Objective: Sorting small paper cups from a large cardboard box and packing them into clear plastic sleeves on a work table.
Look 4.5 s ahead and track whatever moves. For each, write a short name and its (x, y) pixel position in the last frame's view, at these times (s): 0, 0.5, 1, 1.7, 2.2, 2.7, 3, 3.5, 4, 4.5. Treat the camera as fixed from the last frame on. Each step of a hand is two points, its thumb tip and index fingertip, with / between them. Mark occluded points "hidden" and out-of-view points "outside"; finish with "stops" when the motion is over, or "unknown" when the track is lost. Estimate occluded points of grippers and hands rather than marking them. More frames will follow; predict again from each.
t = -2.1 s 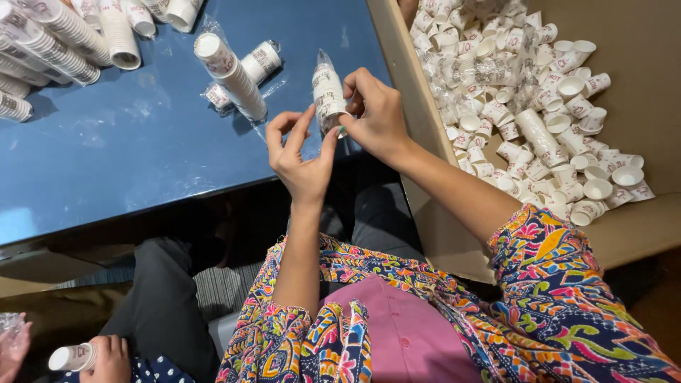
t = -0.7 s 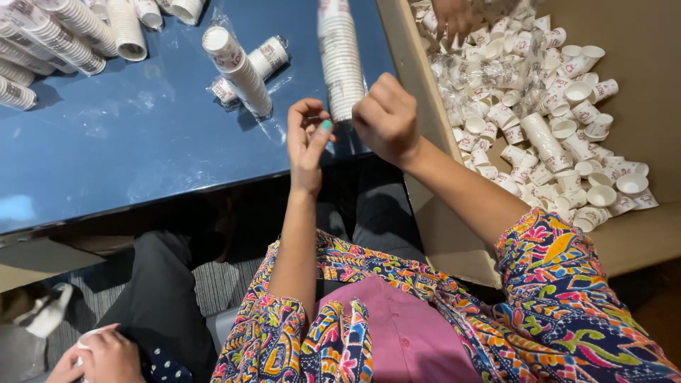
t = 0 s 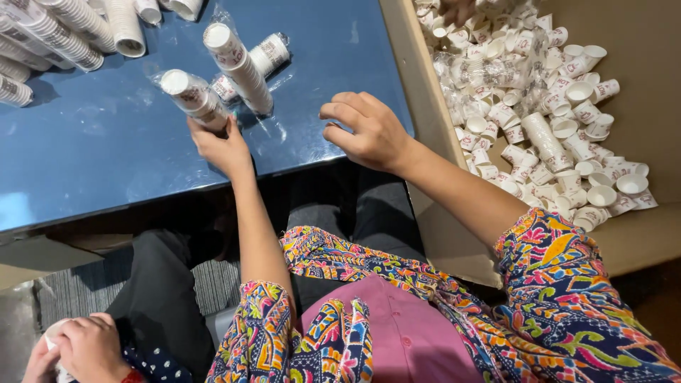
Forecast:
stack of paper cups in plastic sleeve: (196, 101) (215, 99) stops
unwrapped stack of nested paper cups: hidden hidden hidden hidden hidden hidden hidden hidden (533, 130) (541, 158)
small bunch of paper cups: hidden hidden hidden hidden hidden hidden (534, 181) (551, 175) (594, 158) (548, 158)
left hand: (233, 117)/(191, 112) (243, 121)/(177, 112) (388, 142)/(375, 122) (505, 228)/(517, 214) (499, 222)/(515, 198) (492, 163)/(497, 149) (493, 167)/(503, 151) (548, 187)/(580, 127) (523, 129)/(520, 134) (539, 167)/(540, 167)
right hand: (330, 133)/(331, 132) (348, 114)/(344, 111) (571, 88)/(585, 77) (580, 170)/(593, 164) (589, 189)/(626, 182) (510, 204)/(498, 199) (531, 199)/(515, 177) (550, 164)/(532, 126) (581, 178)/(583, 94) (582, 105)/(553, 100)

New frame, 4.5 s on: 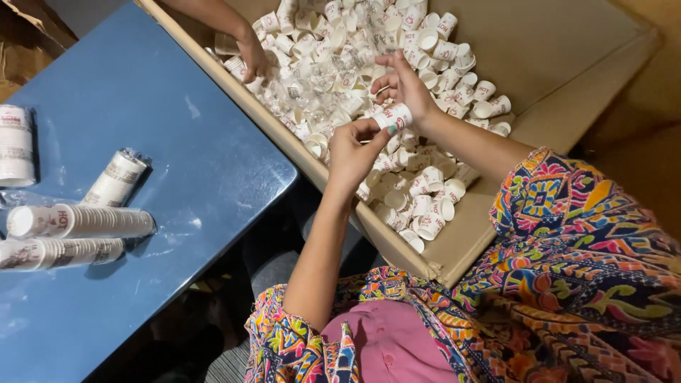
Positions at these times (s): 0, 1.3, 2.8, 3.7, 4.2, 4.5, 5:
unwrapped stack of nested paper cups: (390, 119) (368, 99) (340, 97) (335, 103) (337, 106) (341, 112) (333, 110)
small bunch of paper cups: (402, 113) (385, 80) hidden hidden hidden hidden hidden
crumpled white paper cup: hidden hidden hidden hidden (364, 92) (365, 59) (338, 84)
left hand: (388, 132)/(389, 130) (361, 114)/(360, 110) (342, 111)/(329, 102) (336, 113)/(325, 97) (333, 114)/(325, 99) (331, 108)/(333, 102) (324, 107)/(320, 97)
right hand: (393, 59)/(375, 64) (400, 108)/(397, 102) (369, 73)/(368, 83) (373, 183)/(360, 176) (364, 112)/(346, 93) (370, 57)/(355, 48) (351, 74)/(330, 71)

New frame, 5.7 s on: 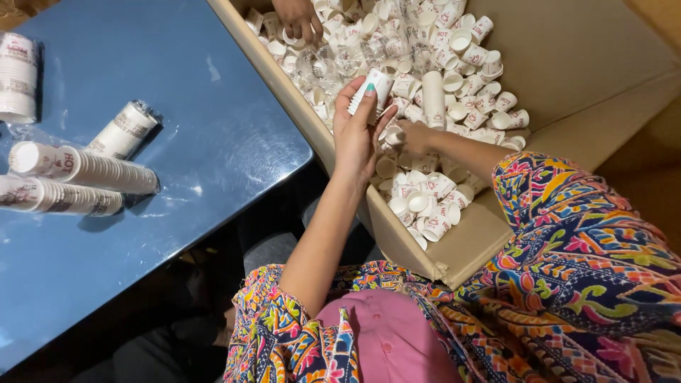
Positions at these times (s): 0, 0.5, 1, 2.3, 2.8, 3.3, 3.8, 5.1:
small white paper cup: (393, 135) (386, 64) hidden hidden hidden hidden hidden hidden
left hand: (368, 92)/(363, 79) (378, 98)/(371, 86) (370, 91)/(363, 75) (382, 94)/(372, 73) (382, 95)/(374, 74) (378, 94)/(371, 75) (364, 85)/(362, 74) (379, 88)/(377, 79)
right hand: (400, 150)/(395, 141) (392, 72)/(407, 68) (394, 93)/(386, 87) (407, 55)/(401, 57) (386, 129)/(386, 121) (394, 77)/(394, 61) (364, 129)/(365, 98) (449, 79)/(445, 69)

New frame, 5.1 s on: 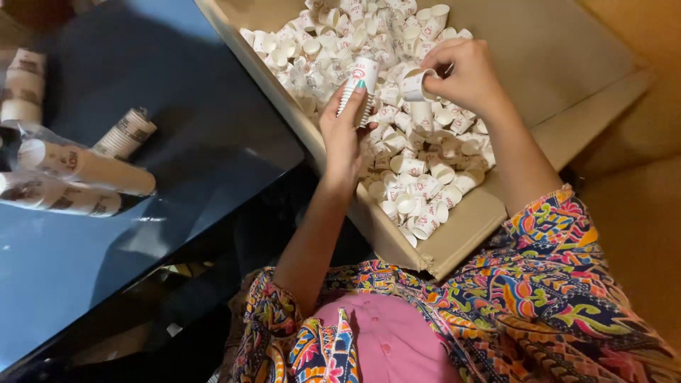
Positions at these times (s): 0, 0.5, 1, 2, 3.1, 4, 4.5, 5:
unwrapped stack of nested paper cups: (359, 91) (391, 100) (393, 84) hidden hidden hidden hidden hidden
small white paper cup: (418, 85) (428, 79) (426, 65) hidden hidden hidden hidden hidden
left hand: (358, 89)/(357, 81) (391, 91)/(389, 87) (391, 79)/(390, 84) (402, 156)/(393, 158) (411, 169)/(399, 167) (406, 172)/(382, 159) (422, 189)/(396, 177) (418, 182)/(399, 171)
right hand: (426, 79)/(422, 69) (436, 74)/(445, 74) (424, 85)/(435, 78) (425, 163)/(415, 158) (426, 171)/(422, 162) (557, 171)/(558, 161) (461, 243)/(474, 226) (514, 242)/(519, 241)

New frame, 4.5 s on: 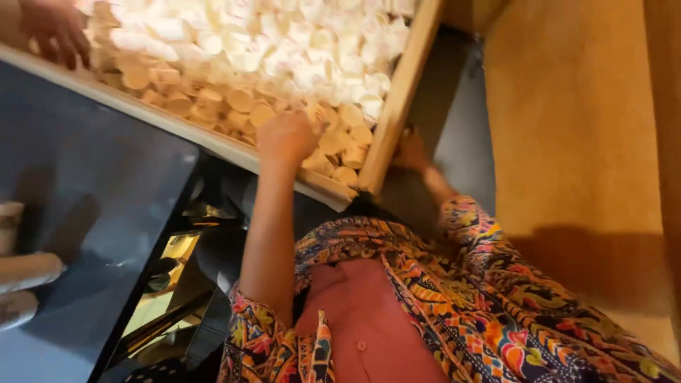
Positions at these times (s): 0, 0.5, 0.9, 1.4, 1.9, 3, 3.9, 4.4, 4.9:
unwrapped stack of nested paper cups: hidden hidden hidden hidden hidden (262, 89) (253, 87) (244, 82) (250, 81)
small white paper cup: hidden (463, 125) (405, 21) hidden hidden hidden hidden hidden hidden
left hand: (323, 123)/(296, 123) (315, 119)/(294, 116) (317, 114)/(294, 113) (309, 120)/(284, 120) (311, 115)/(285, 113) (279, 97)/(255, 72) (258, 89)/(249, 82) (241, 85)/(235, 72) (249, 82)/(250, 80)
right hand: (408, 148)/(412, 125) (453, 121)/(458, 119) (401, 9)/outside (485, 23)/(490, 15) (435, 47)/(448, 23) (273, 82)/(238, 57) (241, 32)/(230, 10) (268, 71)/(264, 66) (254, 37)/(263, 28)

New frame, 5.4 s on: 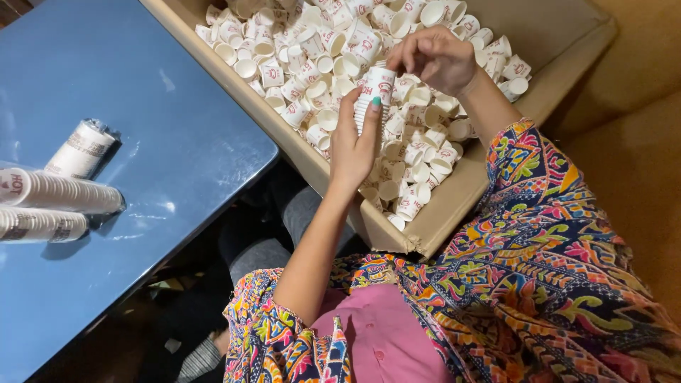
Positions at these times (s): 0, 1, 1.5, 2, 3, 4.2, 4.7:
unwrapped stack of nested paper cups: (373, 101) (378, 104) (380, 107) (392, 111) (392, 108) (340, 97) (339, 102)
small white paper cup: hidden (398, 60) (388, 86) hidden hidden hidden hidden
left hand: (370, 104)/(358, 90) (375, 106)/(367, 94) (379, 109)/(368, 97) (391, 112)/(382, 96) (389, 113)/(380, 94) (334, 102)/(318, 80) (329, 106)/(317, 83)
right hand: (421, 45)/(410, 66) (401, 84)/(389, 53) (395, 97)/(365, 81) (423, 56)/(407, 53) (407, 97)/(409, 90) (434, 1)/outside (327, 104)/(327, 88)

